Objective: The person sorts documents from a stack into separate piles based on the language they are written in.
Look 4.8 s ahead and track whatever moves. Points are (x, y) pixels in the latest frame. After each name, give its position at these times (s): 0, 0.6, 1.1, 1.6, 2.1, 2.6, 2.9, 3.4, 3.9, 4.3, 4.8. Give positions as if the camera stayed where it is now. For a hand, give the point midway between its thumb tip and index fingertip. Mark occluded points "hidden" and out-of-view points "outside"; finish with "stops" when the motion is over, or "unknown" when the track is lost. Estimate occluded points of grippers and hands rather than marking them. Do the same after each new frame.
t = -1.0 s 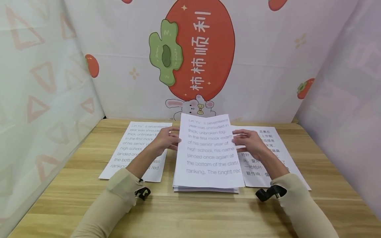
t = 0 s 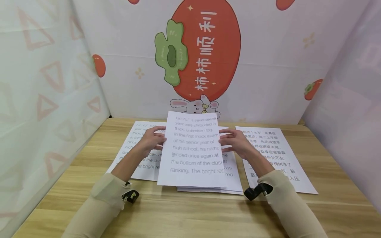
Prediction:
white sheet with English text: (192, 147) (176, 145) (160, 148) (148, 149) stops
left hand: (165, 134) (151, 133) (134, 133) (126, 134) (123, 135) (140, 133) (155, 136) (172, 139) (175, 140) (177, 141) (179, 142)
right hand: (220, 136) (205, 136) (189, 141) (177, 142) (176, 142) (197, 144) (216, 141) (231, 141) (234, 144) stops

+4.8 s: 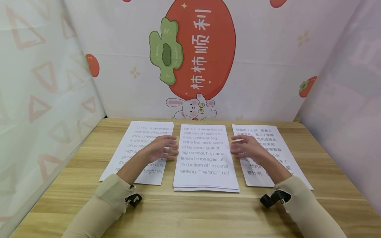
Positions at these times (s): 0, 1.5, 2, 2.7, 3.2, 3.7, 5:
white sheet with English text: (205, 155) (207, 153) (209, 148) (207, 150) (205, 149) (203, 148) (186, 146)
left hand: (175, 141) (175, 139) (176, 140) (180, 148) (179, 147) (176, 145) (159, 138)
right hand: (233, 142) (231, 145) (234, 147) (232, 146) (231, 147) (229, 144) (212, 135)

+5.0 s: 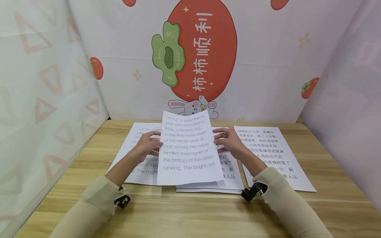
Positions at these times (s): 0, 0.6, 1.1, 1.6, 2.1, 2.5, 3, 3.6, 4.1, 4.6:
white sheet with English text: (188, 147) (176, 147) (168, 144) (158, 145) (149, 147) (146, 150) stops
left hand: (161, 139) (150, 139) (141, 137) (131, 136) (124, 137) (121, 139) (120, 139) (131, 137) (152, 139) (168, 144)
right hand: (214, 136) (202, 138) (194, 137) (185, 139) (177, 142) (173, 141) (172, 139) (186, 140) (216, 140) (234, 144)

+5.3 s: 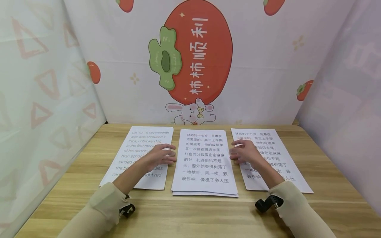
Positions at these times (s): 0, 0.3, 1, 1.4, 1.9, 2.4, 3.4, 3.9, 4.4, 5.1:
white sheet with Chinese text: (204, 159) (204, 159) (204, 159) (203, 159) (206, 156) (211, 151) (213, 149) (221, 150) (230, 150) (246, 151)
left hand: (174, 153) (175, 153) (173, 150) (173, 151) (174, 146) (177, 141) (187, 147) (196, 146) (205, 145) (219, 148)
right hand: (232, 148) (232, 148) (230, 149) (229, 150) (232, 150) (236, 148) (241, 144) (248, 145) (257, 145) (270, 142)

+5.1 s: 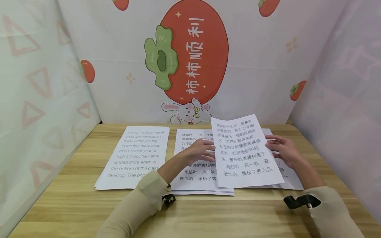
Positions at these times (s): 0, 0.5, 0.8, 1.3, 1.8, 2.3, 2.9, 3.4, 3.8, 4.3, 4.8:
white sheet with Chinese text: (242, 150) (249, 149) (254, 152) (261, 155) stops
left hand: (215, 147) (224, 149) (230, 153) (238, 154) (240, 156) (233, 153) (198, 144) (183, 142) (175, 145) (172, 147) (172, 146)
right hand: (265, 141) (272, 139) (277, 139) (284, 139) (287, 141) (287, 144) (250, 145) (234, 147) (229, 149) stops

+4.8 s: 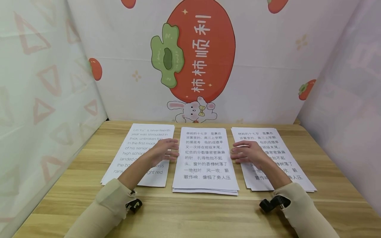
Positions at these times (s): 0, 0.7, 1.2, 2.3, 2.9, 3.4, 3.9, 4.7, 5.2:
white sheet with Chinese text: (205, 157) (205, 157) (205, 157) (205, 157) (205, 157) (205, 157) (206, 156) (213, 153) (213, 156)
left hand: (177, 144) (176, 144) (176, 144) (178, 145) (178, 145) (178, 145) (178, 145) (183, 145) (186, 145)

